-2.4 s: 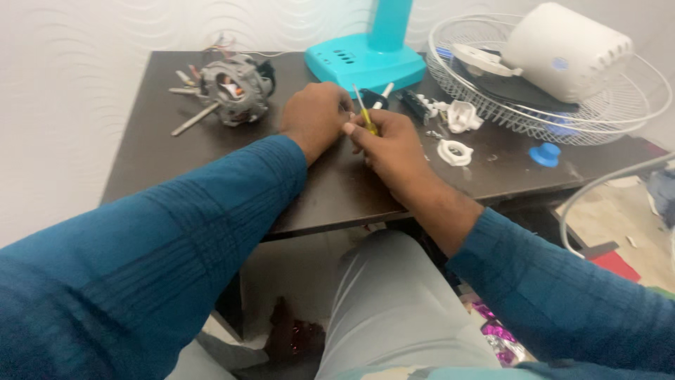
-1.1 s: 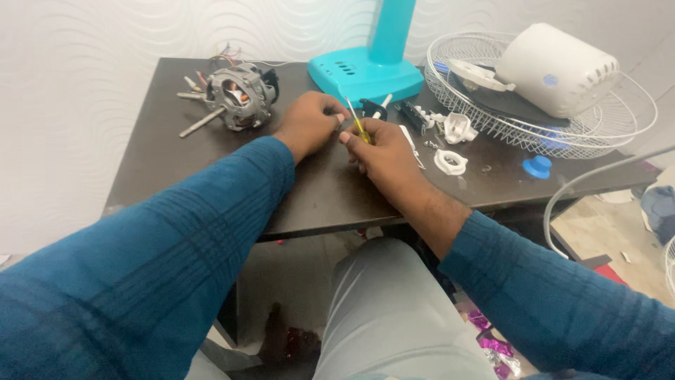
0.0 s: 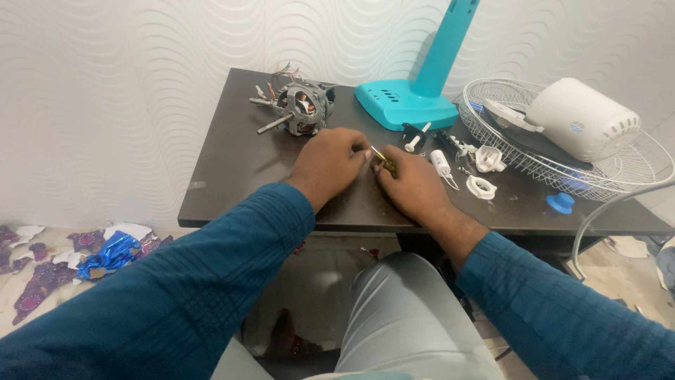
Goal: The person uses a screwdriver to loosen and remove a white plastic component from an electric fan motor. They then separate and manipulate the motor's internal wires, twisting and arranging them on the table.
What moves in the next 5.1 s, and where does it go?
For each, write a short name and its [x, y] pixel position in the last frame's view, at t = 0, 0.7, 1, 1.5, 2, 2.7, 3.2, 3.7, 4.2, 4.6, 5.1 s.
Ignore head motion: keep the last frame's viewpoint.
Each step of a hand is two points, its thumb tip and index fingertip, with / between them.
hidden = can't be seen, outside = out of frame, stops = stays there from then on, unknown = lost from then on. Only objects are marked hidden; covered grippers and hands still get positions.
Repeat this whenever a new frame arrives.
yellow-handled screwdriver: [385, 161] [390, 161] [392, 159] [393, 160] [392, 160] [392, 160] [392, 160] [392, 159] [397, 156] [374, 128] [361, 117]
grey metal fan motor: [305, 107] [305, 107] [315, 101] [312, 106] [302, 106] [292, 97] stops
bundle of coloured motor wires: [283, 76] [283, 76] [283, 76] [311, 83] [340, 90] [347, 105] [347, 108] [348, 109] [349, 111] [344, 115] [337, 123]
left hand: [369, 152]/[366, 151] [352, 109]/[353, 80] [333, 113]/[312, 78] [317, 116]/[308, 78] [320, 109]/[284, 69] [287, 105]/[263, 63] [311, 113]/[276, 72] [289, 100]/[267, 76] [289, 95]/[268, 76] stops
right hand: [379, 169]/[384, 163] [385, 170]/[385, 164] [385, 170]/[386, 165] [384, 170]/[391, 165] [384, 171]/[387, 166] [384, 170]/[389, 164] [384, 171]/[390, 165] [385, 173]/[389, 165] [389, 169]/[393, 161] [361, 138]/[356, 135] [349, 124]/[348, 112]

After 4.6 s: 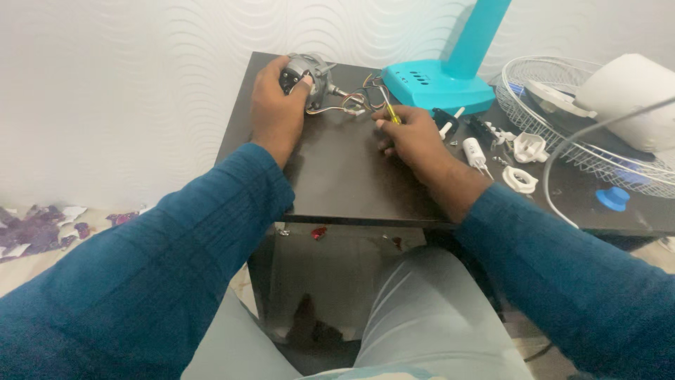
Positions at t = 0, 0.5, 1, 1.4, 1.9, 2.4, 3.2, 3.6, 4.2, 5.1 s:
yellow-handled screwdriver: [392, 113] [379, 101] [380, 92] [345, 116] [364, 95] [343, 114] [391, 91] [371, 107] [367, 111] [377, 101]
bundle of coloured motor wires: [362, 99] [355, 108] [351, 100] [327, 115] [345, 105] [324, 115] [356, 120] [350, 123] [350, 122] [351, 108]
left hand: [306, 78]/[286, 60] [307, 80]/[289, 58] [300, 70]/[277, 57] [298, 68]/[276, 57] [299, 68]/[277, 58] [299, 68]/[279, 61] [303, 69]/[279, 58] [307, 80]/[282, 60] [331, 104]/[328, 95] [327, 109]/[330, 112]
right hand: [379, 123]/[374, 120] [366, 109]/[366, 95] [364, 96]/[369, 92] [334, 124]/[343, 126] [348, 98]/[355, 98] [330, 121]/[338, 118] [379, 93]/[380, 93] [356, 108]/[363, 105] [354, 114]/[353, 119] [367, 104]/[374, 106]

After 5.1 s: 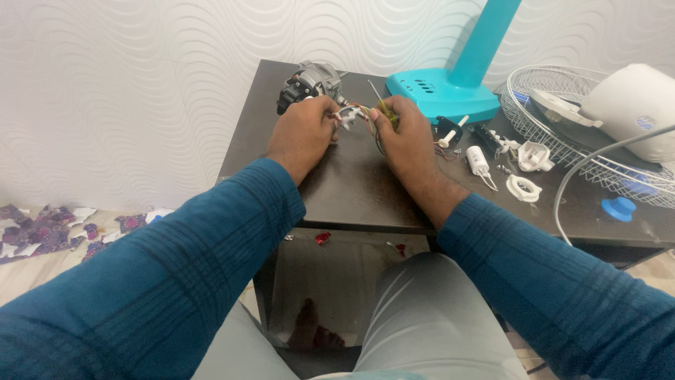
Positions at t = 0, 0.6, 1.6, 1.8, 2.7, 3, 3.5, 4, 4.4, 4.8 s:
yellow-handled screwdriver: [385, 108] [373, 117] [385, 109] [370, 125] [370, 126] [371, 124] [380, 113] [372, 121] [365, 116] [366, 121]
bundle of coloured motor wires: [359, 115] [353, 113] [355, 125] [349, 126] [348, 128] [348, 126] [350, 123] [347, 125] stops
left hand: [335, 115]/[337, 119] [336, 104]/[335, 118] [334, 121]/[334, 111] [338, 124]/[339, 115] [332, 119]/[337, 120] [335, 117]/[334, 122] [339, 126]/[333, 123] [332, 135]/[330, 120] [343, 129]/[334, 121] [339, 131]/[334, 122]
right hand: [374, 111]/[382, 112] [353, 130]/[366, 112] [363, 116]/[371, 105] [352, 134]/[358, 118] [351, 131]/[363, 131] [355, 130]/[361, 130] [359, 120]/[363, 125] [356, 132]/[357, 133] [345, 127]/[349, 135] [346, 134]/[348, 140]

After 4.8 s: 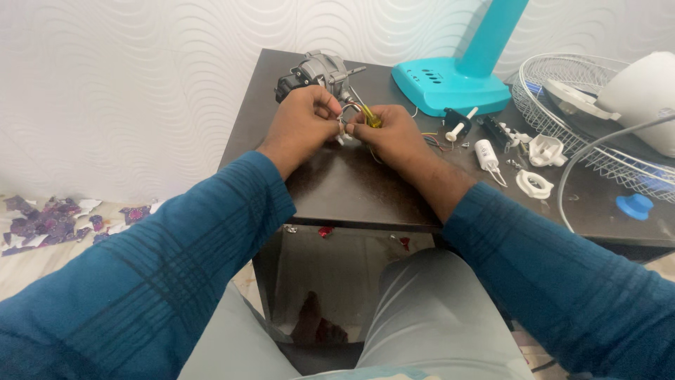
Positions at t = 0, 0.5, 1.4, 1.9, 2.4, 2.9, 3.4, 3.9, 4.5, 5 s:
yellow-handled screwdriver: [369, 114] [370, 113] [368, 116] [367, 117] [371, 111] [375, 111] [365, 114] [361, 130] stops
bundle of coloured motor wires: [347, 120] [349, 121] [345, 117] [346, 121] [349, 115] [351, 115] [353, 128] [354, 138] stops
right hand: [349, 128]/[352, 134] [351, 123]/[352, 130] [347, 130]/[353, 131] [351, 130]/[356, 133] [356, 123]/[358, 127] [356, 114]/[364, 109] [356, 115]/[354, 103] [356, 133]/[366, 125] [354, 130]/[359, 133] [354, 129]/[361, 124]

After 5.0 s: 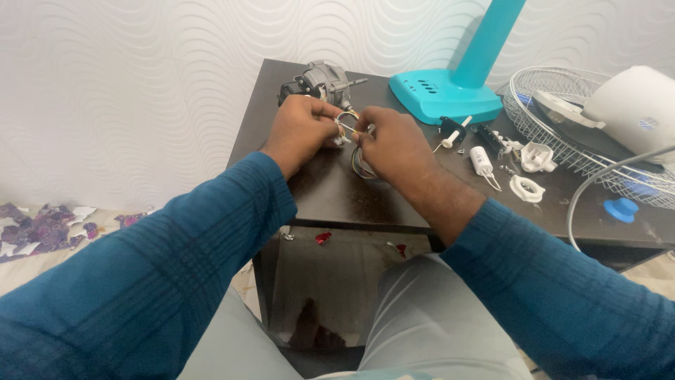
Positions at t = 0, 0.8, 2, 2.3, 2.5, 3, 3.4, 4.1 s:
yellow-handled screwdriver: [359, 133] [355, 136] [382, 114] [370, 107] [359, 109] [358, 116] [367, 114] [375, 113]
bundle of coloured motor wires: [353, 142] [352, 144] [359, 146] [358, 161] [354, 164] [337, 176] [338, 176] [342, 174]
right hand: [354, 135]/[362, 130] [349, 136]/[360, 133] [366, 119]/[370, 133] [348, 117]/[360, 120] [348, 124]/[357, 125] [352, 124]/[357, 137] [362, 120]/[366, 129] [362, 117]/[368, 129]

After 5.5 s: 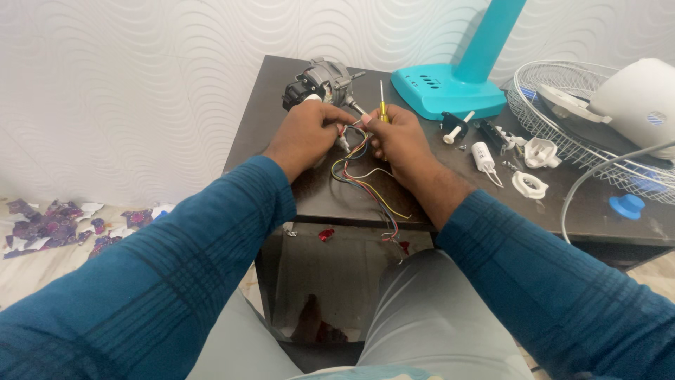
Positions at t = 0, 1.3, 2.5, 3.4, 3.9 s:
yellow-handled screwdriver: [384, 111] [391, 109] [361, 126] stops
bundle of coloured motor wires: [350, 169] [354, 171] [364, 170] stops
left hand: [343, 125]/[354, 118] [342, 133]/[339, 126] [344, 138]/[332, 132] [341, 131]/[330, 131] [344, 139]/[330, 140]
right hand: [365, 117]/[368, 123] [365, 114]/[368, 114] [348, 141]/[353, 143] [345, 136]/[347, 141] [351, 141]/[351, 146]

